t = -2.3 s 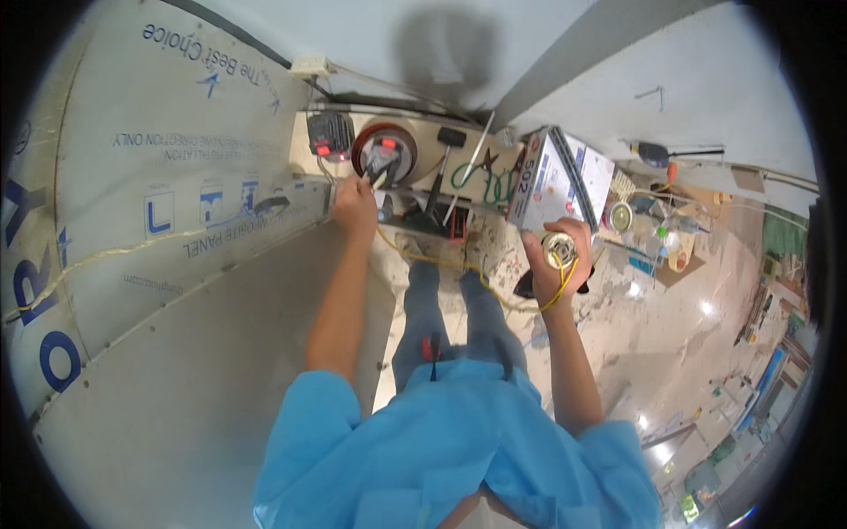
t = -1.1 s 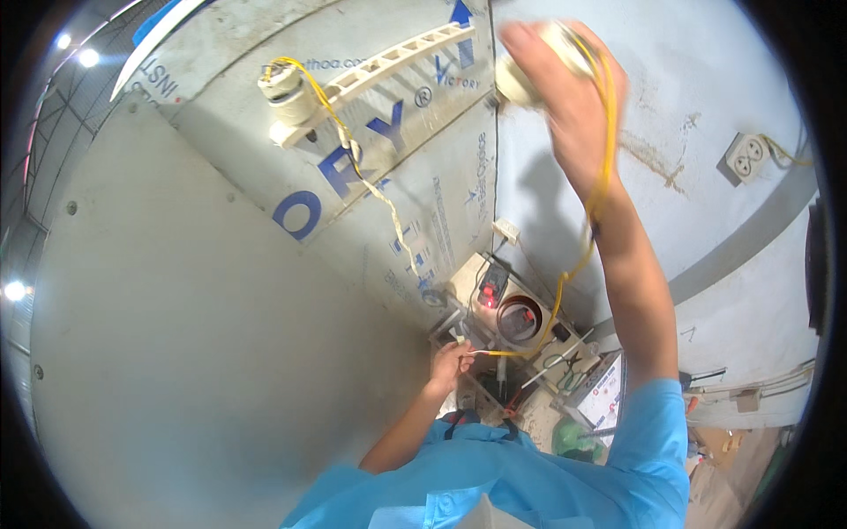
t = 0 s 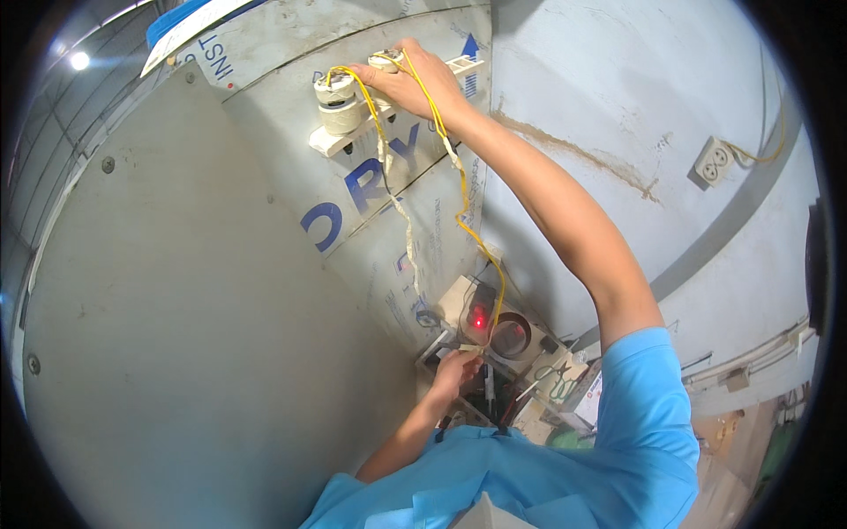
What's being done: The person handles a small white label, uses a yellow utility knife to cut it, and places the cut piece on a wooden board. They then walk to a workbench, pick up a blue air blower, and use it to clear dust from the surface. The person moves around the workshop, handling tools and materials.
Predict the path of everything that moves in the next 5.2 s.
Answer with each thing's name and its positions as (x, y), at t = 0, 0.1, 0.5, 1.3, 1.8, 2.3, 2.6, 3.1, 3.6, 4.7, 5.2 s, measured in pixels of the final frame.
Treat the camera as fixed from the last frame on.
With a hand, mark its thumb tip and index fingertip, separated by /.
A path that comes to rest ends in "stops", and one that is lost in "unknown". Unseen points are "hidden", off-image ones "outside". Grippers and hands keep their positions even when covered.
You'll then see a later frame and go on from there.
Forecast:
white trim router with yellow cord: (385, 69) (386, 70) (396, 77) (400, 79) (400, 79) hidden hidden hidden hidden hidden hidden
left hand: (473, 349)/(475, 355) (473, 352)/(476, 357) (477, 345)/(483, 347) (480, 341)/(483, 341) (445, 433)/(441, 436) (545, 426)/(541, 430) outside (599, 510)/(594, 507) outside outside outside
right hand: (351, 81)/(400, 66) (353, 89)/(398, 69) (381, 113)/(396, 86) (465, 90)/(458, 69) (501, 475)/(507, 470) outside outside outside unknown

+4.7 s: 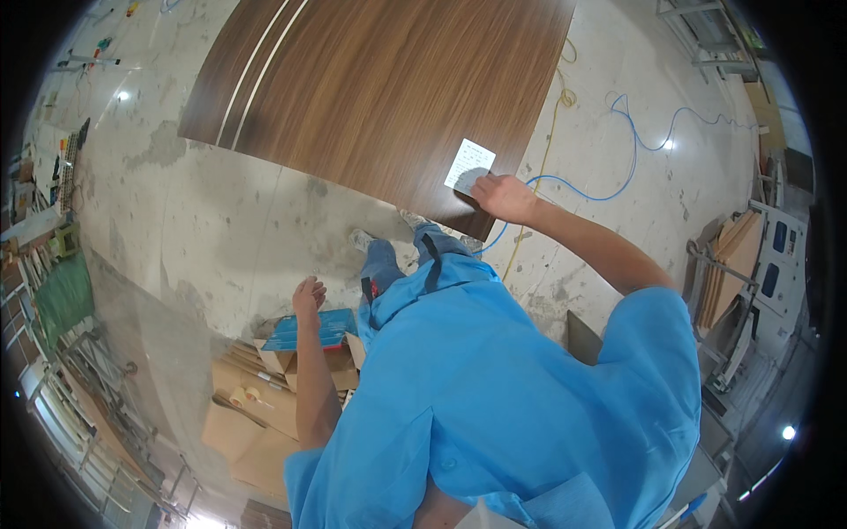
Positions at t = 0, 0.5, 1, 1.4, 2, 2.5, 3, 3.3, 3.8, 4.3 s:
left hand: (311, 278)/(314, 277) (334, 288)/(338, 289) (342, 284)/(346, 285) (345, 289)/(350, 288) (354, 288)/(359, 288) (366, 298)/(371, 297) (365, 294)/(369, 293) (360, 293)/(366, 292) (363, 294)/(368, 293) (386, 235)/(391, 233)
right hand: (484, 202)/(483, 194) (488, 205)/(486, 200) (483, 206)/(483, 201) (484, 196)/(486, 191) (479, 206)/(478, 200) (478, 195)/(476, 186) (481, 198)/(477, 189) (476, 195)/(475, 185) (474, 196)/(473, 190) (472, 185)/(474, 180)

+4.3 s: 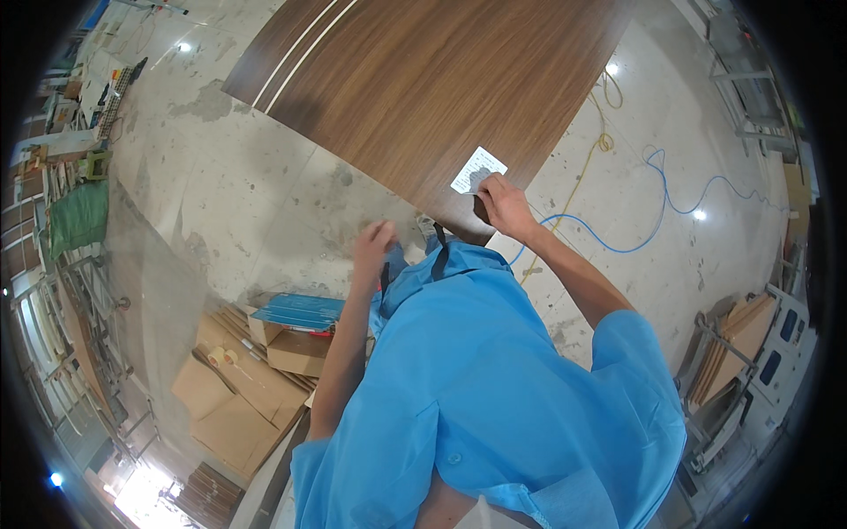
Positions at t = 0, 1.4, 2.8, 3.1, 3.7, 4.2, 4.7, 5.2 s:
small white label: (478, 173) (480, 173) (482, 170) (482, 166) (488, 164) (480, 162) (479, 159) (501, 151)
left hand: (388, 225)/(394, 225) (456, 184)/(457, 190) (457, 165)/(452, 186) (460, 165)/(460, 170) (471, 159)/(472, 161) (458, 157)/(460, 159) (463, 155)/(465, 155) (483, 151)/(487, 157)
right hand: (482, 195)/(484, 191) (473, 208)/(480, 184) (478, 192)/(485, 191) (482, 190)/(488, 188) (492, 186)/(503, 182) (490, 164)/(466, 178) (489, 162)/(480, 163) (514, 155)/(506, 159)

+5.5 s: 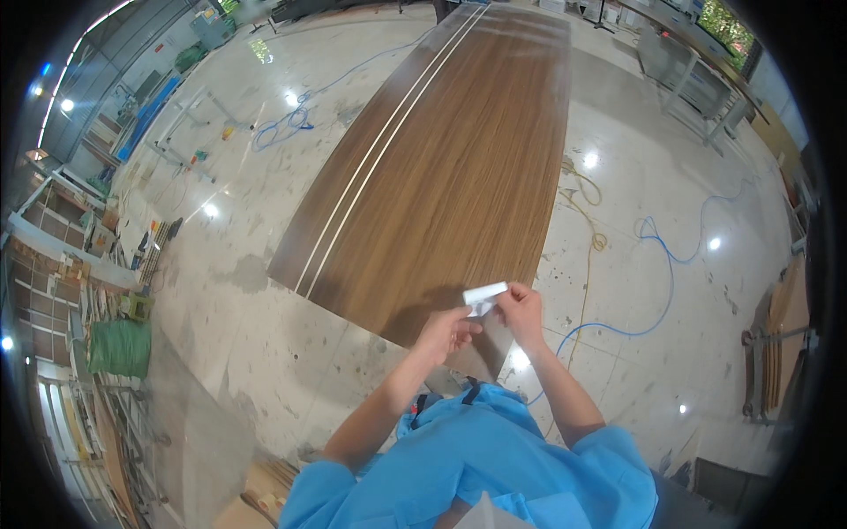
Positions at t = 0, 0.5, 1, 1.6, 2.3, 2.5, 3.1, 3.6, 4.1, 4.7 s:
small white label: (483, 298) (488, 337) (592, 317) (639, 192) (640, 108) (639, 91) (618, 65) (606, 42) (626, 64) (625, 64)
left hand: (468, 309)/(475, 313) (482, 325)/(485, 315) (594, 294)/(592, 297) (636, 182)/(631, 184) (640, 103)/(634, 106) (635, 86)/(630, 88) (616, 56)/(612, 58) (604, 40)/(601, 42) (623, 62)/(621, 64) (623, 62)/(616, 61)
right hand: (497, 293)/(496, 302) (500, 331)/(510, 346) (596, 320)/(596, 328) (651, 223)/(651, 230) (657, 127)/(657, 132) (655, 92)/(655, 96) (620, 63)/(621, 67) (604, 39)/(604, 46) (641, 87)/(644, 92) (663, 99)/(664, 105)

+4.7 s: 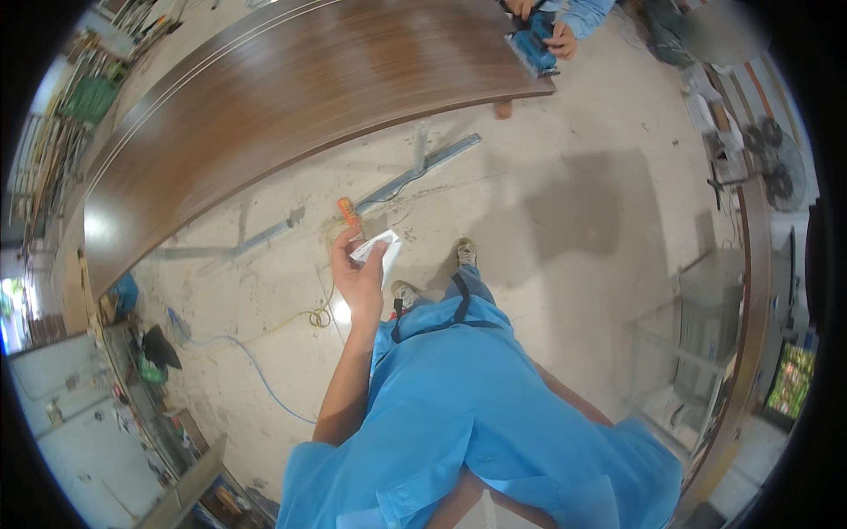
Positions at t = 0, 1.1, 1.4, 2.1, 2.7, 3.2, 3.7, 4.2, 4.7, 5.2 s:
small white label: (380, 253) (379, 266) (341, 276) (284, 341) (216, 398) (170, 390) (116, 342) (103, 321) (89, 329) (78, 318)
yellow utility knife: hidden hidden (475, 256) (282, 292) (185, 371) (147, 356) (115, 321) (101, 299) (83, 311) (78, 305)
left hand: (381, 243)/(358, 228) (377, 257)/(360, 244) (336, 266)/(321, 257) (287, 336)/(266, 344) (212, 391)/(207, 401) (166, 383)/(162, 390) (113, 341)/(111, 345) (97, 320)/(99, 321) (86, 330)/(88, 329) (75, 316)/(76, 316)
right hand: (499, 357)/(495, 361) (502, 312)/(502, 317) (464, 250)/(465, 251) (284, 299)/(275, 294) (195, 380)/(191, 372) (149, 368)/(156, 362) (123, 336)/(122, 327) (106, 312)/(106, 304) (87, 323)/(87, 316) (79, 315)/(80, 311)

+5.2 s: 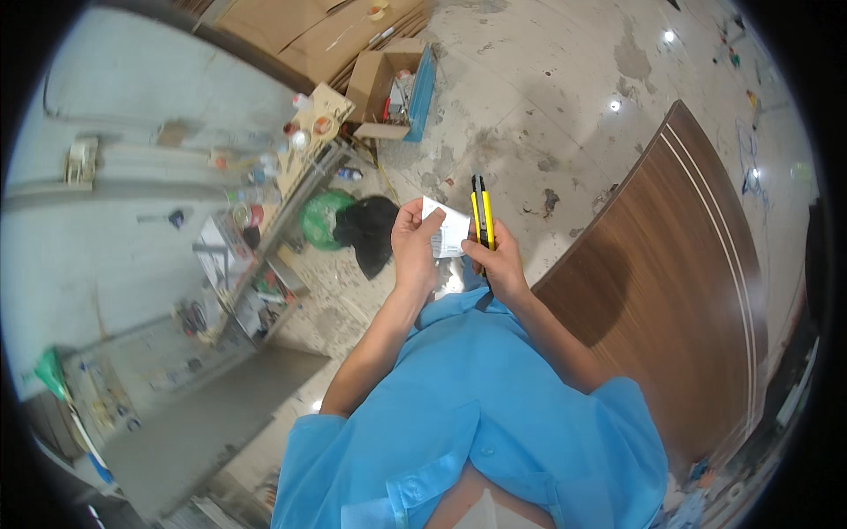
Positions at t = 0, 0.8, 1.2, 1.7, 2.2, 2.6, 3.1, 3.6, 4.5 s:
small white label: (446, 227) (563, 221) (587, 244) stops
yellow utility knife: (483, 218) (586, 245) (592, 279) (586, 267) (588, 266) (591, 263) (590, 263) (590, 263) (583, 271)
left hand: (440, 212)/(433, 203) (574, 214)/(577, 209) (597, 240)/(596, 233) (594, 241)/(600, 226) stops
right hand: (466, 245)/(474, 235) (567, 237)/(571, 248) (584, 276)/(591, 285) (575, 269)/(595, 272) (577, 267)/(595, 270) (580, 265)/(599, 265) (580, 265)/(598, 265) (579, 267)/(596, 266) (571, 275)/(588, 274)

